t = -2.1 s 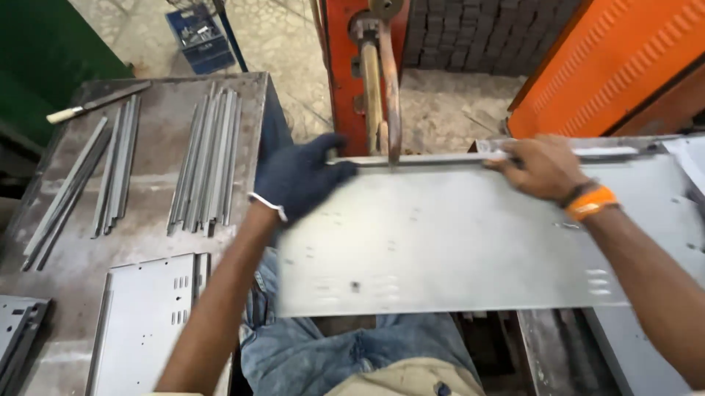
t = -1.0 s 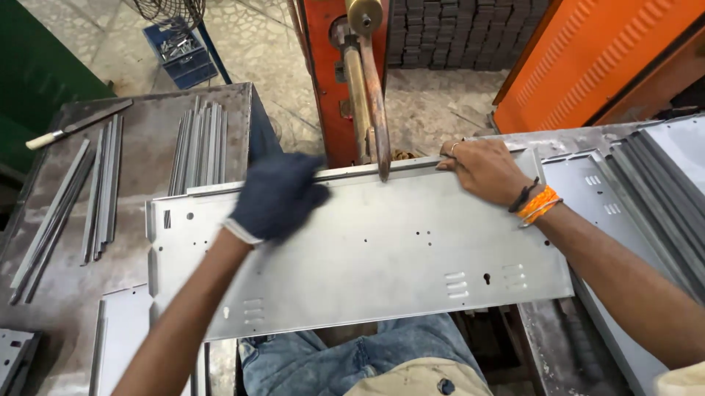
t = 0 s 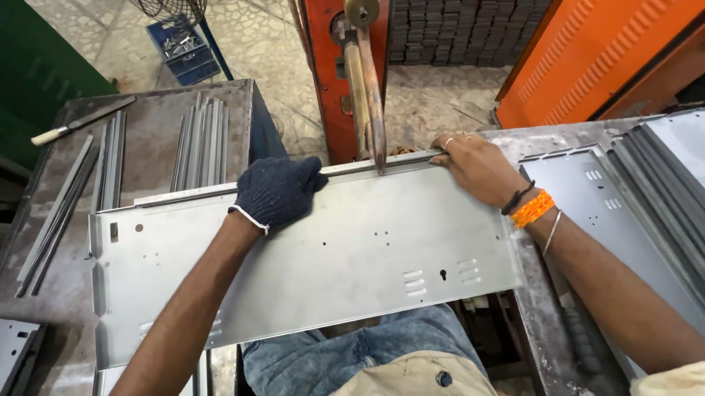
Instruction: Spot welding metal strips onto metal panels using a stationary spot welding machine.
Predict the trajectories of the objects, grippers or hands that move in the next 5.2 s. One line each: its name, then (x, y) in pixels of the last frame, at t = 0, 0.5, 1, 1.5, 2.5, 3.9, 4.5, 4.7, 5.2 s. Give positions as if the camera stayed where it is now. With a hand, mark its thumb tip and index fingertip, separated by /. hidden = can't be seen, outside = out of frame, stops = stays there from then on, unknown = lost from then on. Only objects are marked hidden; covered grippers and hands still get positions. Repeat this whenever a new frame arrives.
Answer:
grey perforated metal panel: (308, 255) (300, 259) (305, 261) (274, 267) (248, 279) (326, 328) (254, 339) (192, 374) outside
long thin metal bar: (336, 168) (329, 170) (327, 179) (289, 180) (263, 201) (382, 249) (392, 279) (344, 273) (296, 290)
left hand: (324, 178)/(309, 182) (312, 179)/(302, 181) (320, 184)/(309, 185) (281, 191)/(272, 188) (258, 206)/(248, 201) (330, 273)/(319, 254) (245, 279)/(249, 270) (170, 315)/(171, 317) (84, 349)/(74, 345)
right hand: (436, 157)/(440, 147) (432, 155)/(438, 154) (430, 164)/(444, 164) (408, 164)/(413, 163) (420, 178)/(402, 170) (421, 250)/(429, 239) (437, 305)/(445, 300) (377, 296)/(386, 298) (335, 301)/(340, 296)

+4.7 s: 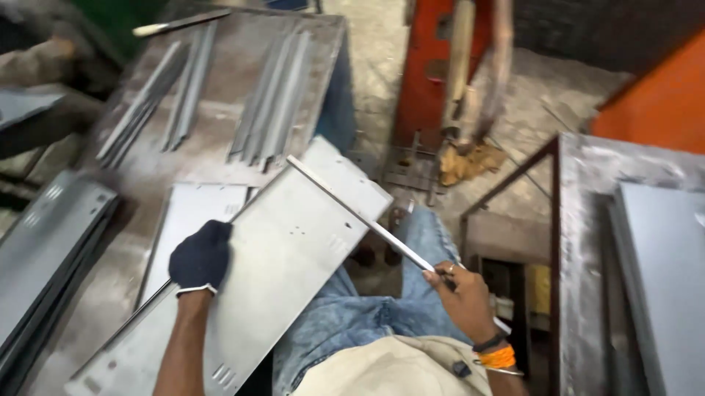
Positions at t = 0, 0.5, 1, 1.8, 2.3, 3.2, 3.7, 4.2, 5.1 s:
grey perforated metal panel: (242, 286) (177, 303) (205, 242) stops
grey perforated metal panel: (672, 291) (672, 291) (672, 291) (672, 291) outside (480, 196) (470, 146) (463, 142) (403, 83)
long thin metal bar: (397, 242) (346, 243) (479, 230) (653, 286) (688, 239) (587, 134) (582, 145) (501, 82) (508, 93)
left hand: (227, 229)/(227, 231) (151, 234)/(143, 228) (508, 277)/(514, 261) (609, 314)/(607, 308) (612, 294)/(610, 281) (417, 185)/(421, 168) (362, 131)/(354, 68) (350, 82)/(356, 71) (283, 174)/(277, 165)
right hand: (424, 275)/(431, 279) (382, 266)/(386, 263) (513, 277)/(525, 277) (650, 305)/(665, 304) (695, 273)/(695, 278) (604, 223)/(578, 210) (613, 168)/(634, 153) (521, 90)/(542, 78) (543, 119)/(556, 123)

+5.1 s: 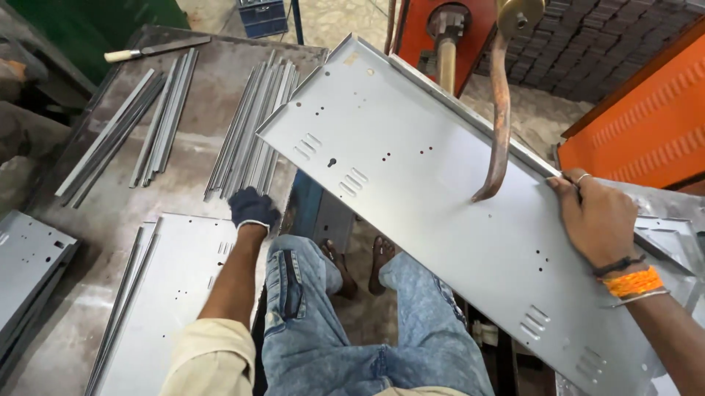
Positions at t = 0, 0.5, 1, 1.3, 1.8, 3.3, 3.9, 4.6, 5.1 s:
grey perforated metal panel: (474, 209) (468, 212) (475, 213) (477, 213) (465, 207) (483, 213) (485, 213) (477, 215) (485, 272)
long thin metal bar: (518, 148) (511, 146) (515, 141) (517, 140) (498, 132) (516, 142) (510, 141) (510, 142) (517, 193)
narrow grey metal strip: hidden hidden (264, 174) (201, 128) (360, 175) (490, 146) (485, 148) (483, 146) (508, 200)
left hand: (276, 212)/(269, 202) (270, 215)/(263, 210) (246, 230)/(248, 223) (145, 244)/(144, 226) (220, 157)/(216, 158) (347, 116)/(357, 101) (350, 124)/(358, 109) (337, 128)/(344, 120) (350, 174)/(352, 166)
right hand: (555, 179)/(566, 181) (556, 176)/(568, 185) (560, 165)/(564, 164) (555, 152)/(558, 148) (532, 135)/(547, 142) (553, 152)/(549, 142) (551, 152)/(548, 140) (533, 150)/(536, 148) (553, 203)/(559, 205)

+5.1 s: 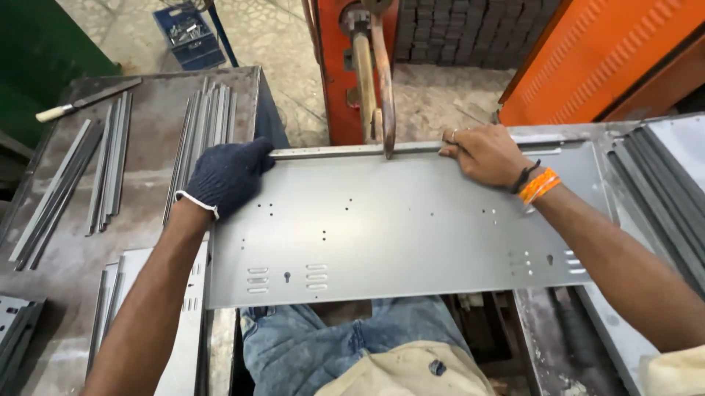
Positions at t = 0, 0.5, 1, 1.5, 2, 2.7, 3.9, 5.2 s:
grey perforated metal panel: (408, 223) (411, 225) (411, 223) (440, 220) (460, 244) (515, 236) (379, 211) (317, 229)
long thin metal bar: (413, 146) (416, 148) (419, 147) (441, 146) (460, 165) (505, 161) (393, 139) (338, 153)
narrow grey metal strip: (408, 154) (410, 155) (413, 154) (435, 154) (455, 172) (499, 170) (377, 147) (354, 159)
left hand: (265, 164)/(266, 157) (266, 166)/(269, 157) (265, 168)/(267, 159) (296, 159)/(299, 153) (323, 167)/(323, 163) (357, 131)/(366, 119) (258, 152)/(250, 140) (341, 162)/(323, 164)
right hand: (447, 148)/(454, 149) (446, 152)/(452, 151) (443, 155)/(449, 150) (462, 153)/(484, 150) (484, 168)/(501, 154) (533, 165)/(559, 157) (457, 137)/(464, 135) (427, 157)/(429, 148)

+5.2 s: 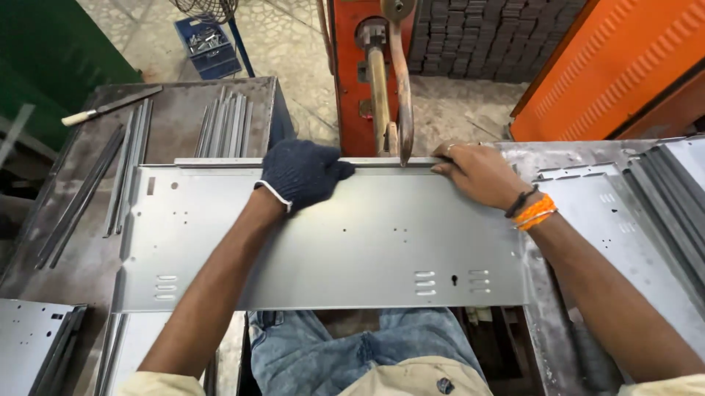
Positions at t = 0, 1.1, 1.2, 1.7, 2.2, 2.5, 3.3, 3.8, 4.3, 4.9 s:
grey perforated metal panel: (325, 236) (292, 250) (293, 248) (303, 249) (261, 251) (260, 249) (305, 303) (317, 297) (316, 299) (227, 326)
long thin metal bar: (347, 162) (314, 169) (314, 167) (311, 171) (279, 170) (277, 169) (315, 240) (318, 239) (319, 245) (421, 255)
narrow grey metal strip: (363, 167) (335, 174) (335, 173) (331, 176) (300, 173) (298, 173) hidden hidden hidden hidden
left hand: (350, 170)/(333, 172) (319, 177)/(289, 184) (320, 176)/(290, 184) (320, 177)/(289, 184) (285, 178)/(256, 186) (281, 182)/(254, 188) (317, 246)/(291, 250) (325, 263)/(309, 241) (327, 265)/(309, 247) (210, 271)/(197, 285)
right hand: (436, 167)/(438, 158) (448, 168)/(440, 158) (445, 167)/(441, 159) (448, 173)/(441, 161) (434, 168)/(431, 160) (441, 171)/(439, 167) (423, 245)/(422, 207) (413, 247)/(412, 214) (362, 247)/(364, 227) (485, 288)/(487, 289)

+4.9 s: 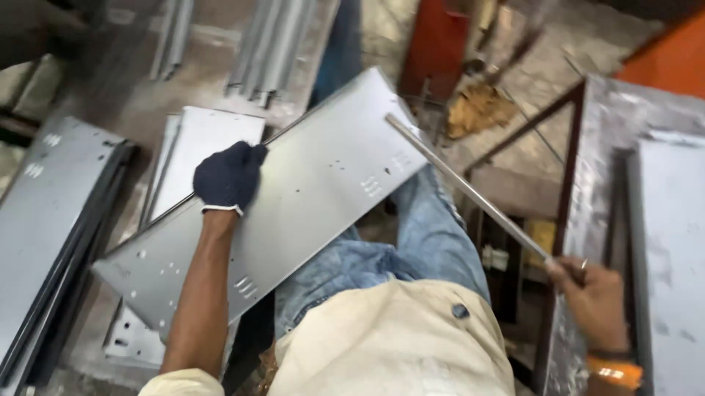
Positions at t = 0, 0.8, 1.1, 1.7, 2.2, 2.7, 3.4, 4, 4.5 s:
grey perforated metal panel: (270, 209) (176, 225) stops
grey perforated metal panel: (674, 253) (674, 253) (674, 253) (674, 253) (674, 253) (674, 253) (674, 253) (674, 253) outside
long thin metal bar: (485, 204) (341, 177) (353, 161) (347, 164) (345, 164) (344, 168) (380, 186) (623, 282) (647, 296)
left hand: (264, 150)/(247, 161) (265, 165)/(269, 150) (320, 132)/(335, 137) (316, 137)/(328, 138) (315, 138)/(326, 140) (322, 142)/(332, 147) (355, 153)/(364, 161) (598, 248)/(603, 243) (613, 270)/(609, 271)
right hand: (546, 261)/(546, 261) (387, 207)/(392, 203) (445, 193)/(447, 182) (584, 151)/(585, 134) (590, 171)/(595, 151) (623, 182)/(630, 154) (604, 197)/(633, 127) (621, 297)/(629, 288) (635, 295)/(653, 300)

